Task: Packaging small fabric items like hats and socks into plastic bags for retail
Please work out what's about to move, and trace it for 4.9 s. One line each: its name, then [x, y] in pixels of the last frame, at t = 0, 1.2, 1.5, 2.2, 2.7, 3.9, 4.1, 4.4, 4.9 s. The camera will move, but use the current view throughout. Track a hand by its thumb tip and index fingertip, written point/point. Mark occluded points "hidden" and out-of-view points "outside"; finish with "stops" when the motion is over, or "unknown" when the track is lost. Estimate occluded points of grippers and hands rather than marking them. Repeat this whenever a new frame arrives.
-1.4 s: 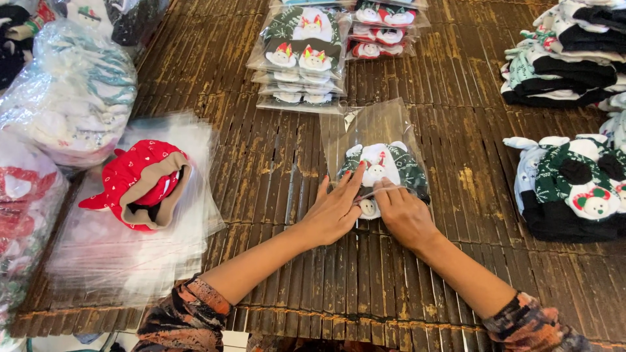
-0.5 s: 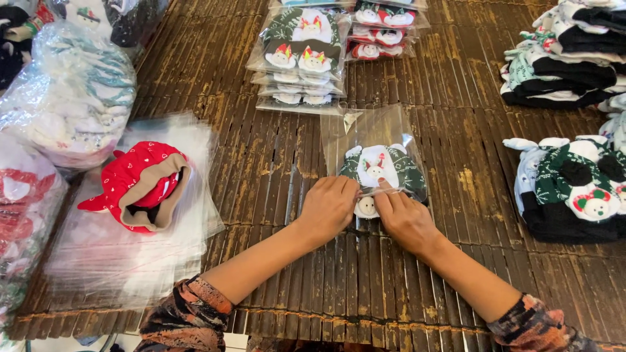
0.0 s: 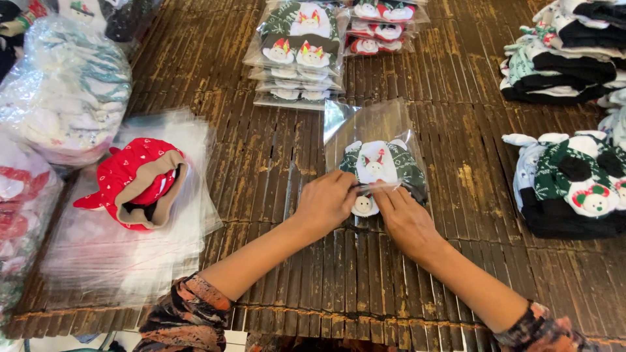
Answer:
green cat hat and booties set: [379, 176] [379, 175] [378, 174] [379, 176] [369, 160] [368, 153] stops
clear plastic bag: [373, 151] [372, 149] [371, 149] [377, 158] [369, 158] [371, 167] [374, 168] [373, 163] [370, 154]
left hand: [353, 191]/[351, 184] [341, 194]/[348, 175] [343, 196]/[348, 179] [367, 221]/[398, 200] [372, 215]/[395, 198] [337, 189]/[334, 190] [330, 191]/[329, 188] [331, 189]/[329, 188] [320, 179]/[323, 178]
right hand: [382, 198]/[372, 184] [357, 191]/[360, 194] [364, 194]/[360, 187] [372, 230]/[366, 203] [370, 196]/[354, 174] [418, 167]/[416, 173] [421, 170]/[423, 175] [420, 168]/[424, 175] [421, 174]/[420, 174]

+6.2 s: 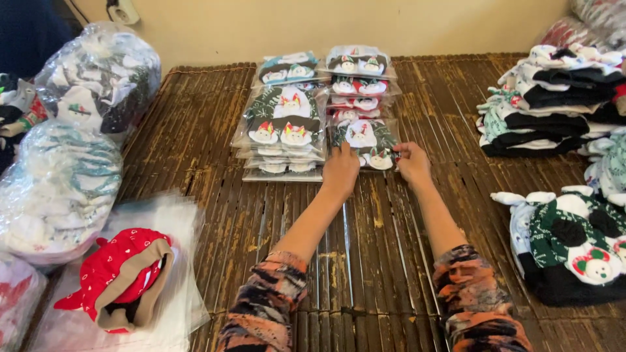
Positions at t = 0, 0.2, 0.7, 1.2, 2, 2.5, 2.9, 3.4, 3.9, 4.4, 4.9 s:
green cat hat and booties set: [365, 143] [360, 144] [347, 154] stops
clear plastic bag: [365, 144] [360, 145] [348, 157] stops
green bear hat: [575, 231] [575, 231] [565, 220] [579, 220] [351, 252] [330, 248] [323, 255] [336, 256] [334, 253] [335, 257] [343, 255]
green bear bootie: [589, 256] [589, 256] [589, 256] [483, 266] [349, 279] [313, 269] [308, 282] [313, 277] [311, 276] [310, 288] [342, 236]
green bear bootie: [617, 244] [617, 244] [617, 244] [530, 257] [373, 280] [341, 267] [336, 284] [374, 242] [366, 269] stops
light blue snowman bootie: hidden hidden hidden hidden [419, 243] [408, 257] [408, 257] [408, 257] [419, 235] [447, 260] [447, 260]
left hand: [348, 156]/[346, 155] [355, 179]/[358, 176] [328, 248]/[328, 241] [323, 258]/[328, 250] [340, 252]/[335, 236] [308, 252]/[297, 228] [300, 245]/[296, 225] [310, 264]/[301, 232] [305, 258]/[302, 246] [310, 252]/[309, 252] [321, 292]/[316, 264]
right hand: [396, 161]/[394, 150] [395, 159]/[394, 148] [472, 223]/[500, 208] [574, 254]/[571, 219] [374, 267]/[362, 251] [366, 260]/[359, 246] [348, 293]/[343, 257] [391, 239]/[392, 231] [430, 255]/[422, 232] [317, 316]/[314, 279] [353, 240]/[351, 231]

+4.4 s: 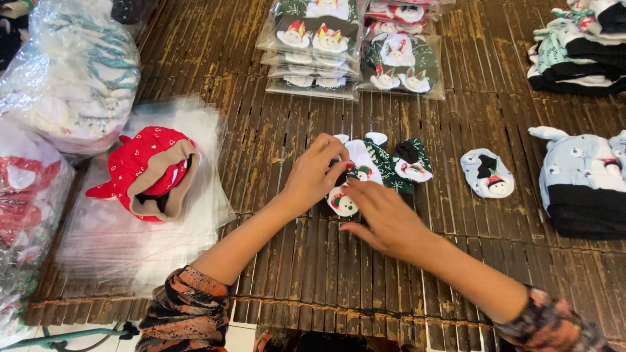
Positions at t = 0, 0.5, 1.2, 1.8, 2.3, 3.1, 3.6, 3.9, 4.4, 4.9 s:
green bear bootie: [343, 196] [377, 153] [351, 202] [352, 203] [349, 204] [344, 208] [344, 213] stops
green bear bootie: [413, 162] [413, 162] [413, 162] [413, 162] [413, 162] [413, 162] [414, 156] [437, 151] [377, 201] [387, 198]
left hand: [346, 163]/[345, 162] [349, 205]/[348, 178] [345, 169]/[348, 168] [334, 195]/[344, 183] [333, 198]/[337, 196] [327, 200]/[330, 197] [340, 192]/[348, 185] [364, 198]/[368, 188] [364, 177]/[369, 177] [377, 183]/[371, 181]
right hand: [348, 220]/[348, 187] [389, 156]/[387, 150] [359, 205]/[358, 199] [391, 199]/[372, 192] [359, 211]/[359, 192] [361, 202]/[359, 198] [426, 184]/[411, 159] [438, 152]/[438, 148] [389, 208]/[376, 198] [373, 207]/[369, 199]

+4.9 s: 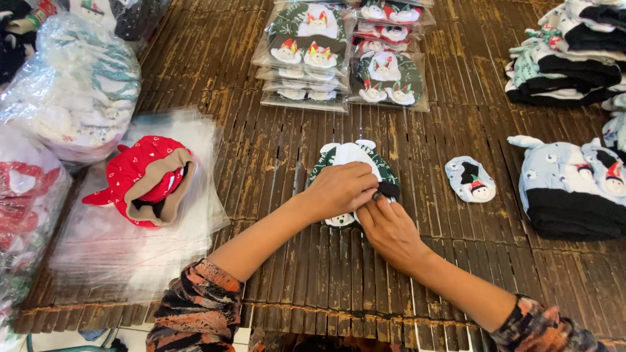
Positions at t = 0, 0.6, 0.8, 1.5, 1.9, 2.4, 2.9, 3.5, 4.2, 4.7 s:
green bear hat: [354, 176] [351, 175] [351, 174] [352, 174] [353, 175] [353, 174] [354, 174] [357, 168] [359, 159] [360, 158]
green bear bootie: [339, 219] [339, 219] [339, 219] [339, 219] [339, 219] [339, 219] [339, 219] [344, 208] [341, 199] [341, 196]
green bear bootie: [381, 200] [375, 208] [376, 210] [382, 212] [383, 215] [381, 213] [381, 198] stops
left hand: [372, 188]/[365, 186] [364, 201]/[364, 197] [370, 209]/[360, 200] [364, 213]/[365, 212] [362, 214]/[366, 215] [366, 206]/[373, 185] [341, 186]/[344, 182] [332, 211]/[332, 196] [332, 200]/[330, 194] [331, 190]/[333, 177]
right hand: [368, 211]/[364, 204] [395, 203]/[390, 201] [389, 212]/[390, 207] [396, 203]/[393, 199] [396, 212]/[388, 210] [390, 208]/[391, 204] [395, 200]/[389, 195] [357, 205]/[358, 198] [354, 202]/[354, 191] [351, 189]/[353, 180]

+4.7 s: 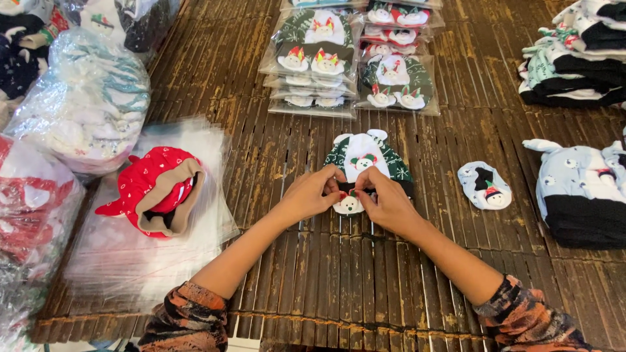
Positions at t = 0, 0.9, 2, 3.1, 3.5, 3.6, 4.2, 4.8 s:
green bear hat: [367, 164] [364, 167] [367, 167] [364, 166] [364, 166] [364, 166] [366, 165] [389, 199]
green bear bootie: [348, 203] [347, 204] [349, 203] [350, 203] [350, 203] [350, 203] [350, 203] [399, 246]
green bear bootie: [388, 209] [388, 209] [388, 209] [388, 209] [388, 209] [388, 209] [388, 209] [439, 221]
clear plastic bag: hidden [176, 200] [178, 196] [272, 170] [347, 163] [356, 157] [360, 140] [369, 124]
clear plastic bag: hidden hidden hidden [234, 167] [241, 178] stops
left hand: [338, 197]/[340, 184] [223, 167]/[213, 151] [187, 150]/[184, 144] [271, 152]/[260, 126] [343, 197]/[327, 157] [378, 231]/[372, 179] [347, 159]/[347, 160] [361, 141]/[363, 147]
right hand: [359, 196]/[360, 187] [365, 198]/[358, 196] [363, 203]/[362, 200] [284, 172]/[290, 179] [383, 160]/[387, 151] [390, 160]/[395, 153] [395, 174]/[406, 173] [415, 197]/[418, 175]

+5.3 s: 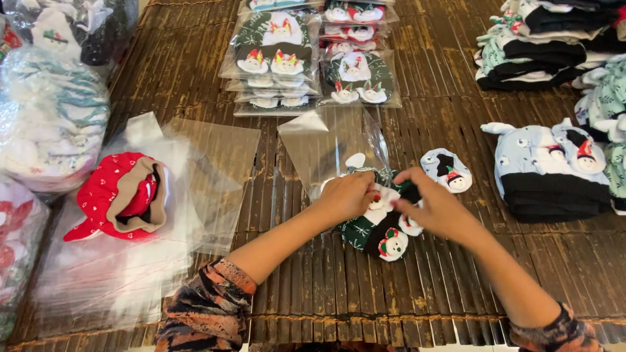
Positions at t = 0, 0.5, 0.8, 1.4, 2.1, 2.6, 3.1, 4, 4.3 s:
green bear hat: [372, 203] [369, 202] [397, 200] [393, 203] [378, 190] [374, 184] [368, 187] [371, 178] [369, 175]
green bear bootie: [391, 244] hidden hidden hidden hidden hidden [370, 233] [350, 221] [348, 211]
green bear bootie: [411, 224] hidden hidden hidden hidden hidden [400, 217] [390, 224] [387, 213]
clear plastic bag: [335, 152] [338, 155] [323, 143] [328, 156] [325, 159] [337, 155] [331, 154] [369, 148] [365, 147]
left hand: [374, 197]/[367, 191] [371, 192]/[370, 190] [347, 158]/[354, 151] [363, 185]/[362, 182] [365, 176]/[376, 167] [373, 188]/[380, 180] [357, 199]/[370, 191] [333, 221]/[338, 187] [327, 207]/[340, 187]
right hand: [398, 208]/[397, 187] [379, 241]/[386, 216] [427, 231]/[425, 207] [427, 230]/[424, 208] [392, 220]/[394, 197] [371, 215]/[382, 192] [392, 194]/[396, 156] [408, 233]/[398, 187] [404, 218]/[396, 185]

